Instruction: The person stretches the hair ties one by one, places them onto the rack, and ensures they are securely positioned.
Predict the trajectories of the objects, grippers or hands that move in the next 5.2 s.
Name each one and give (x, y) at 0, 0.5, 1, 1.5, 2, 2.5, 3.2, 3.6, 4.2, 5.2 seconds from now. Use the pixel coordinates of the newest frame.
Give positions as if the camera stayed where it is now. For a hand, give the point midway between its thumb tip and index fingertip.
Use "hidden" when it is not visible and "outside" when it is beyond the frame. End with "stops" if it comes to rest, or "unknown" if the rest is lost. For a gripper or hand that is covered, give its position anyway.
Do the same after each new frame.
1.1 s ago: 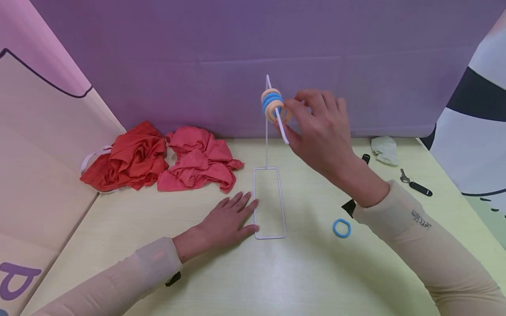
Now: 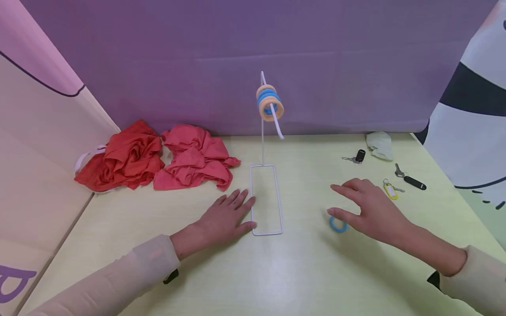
blue hair tie: (338, 224) (338, 224) (340, 223) (338, 222) (337, 219) (334, 194) (318, 157) (296, 141) (281, 118) (279, 112)
right hand: (321, 200) (327, 218) (327, 222) (325, 223) (325, 218) (322, 196) (302, 157) (280, 140) (271, 120) (272, 112)

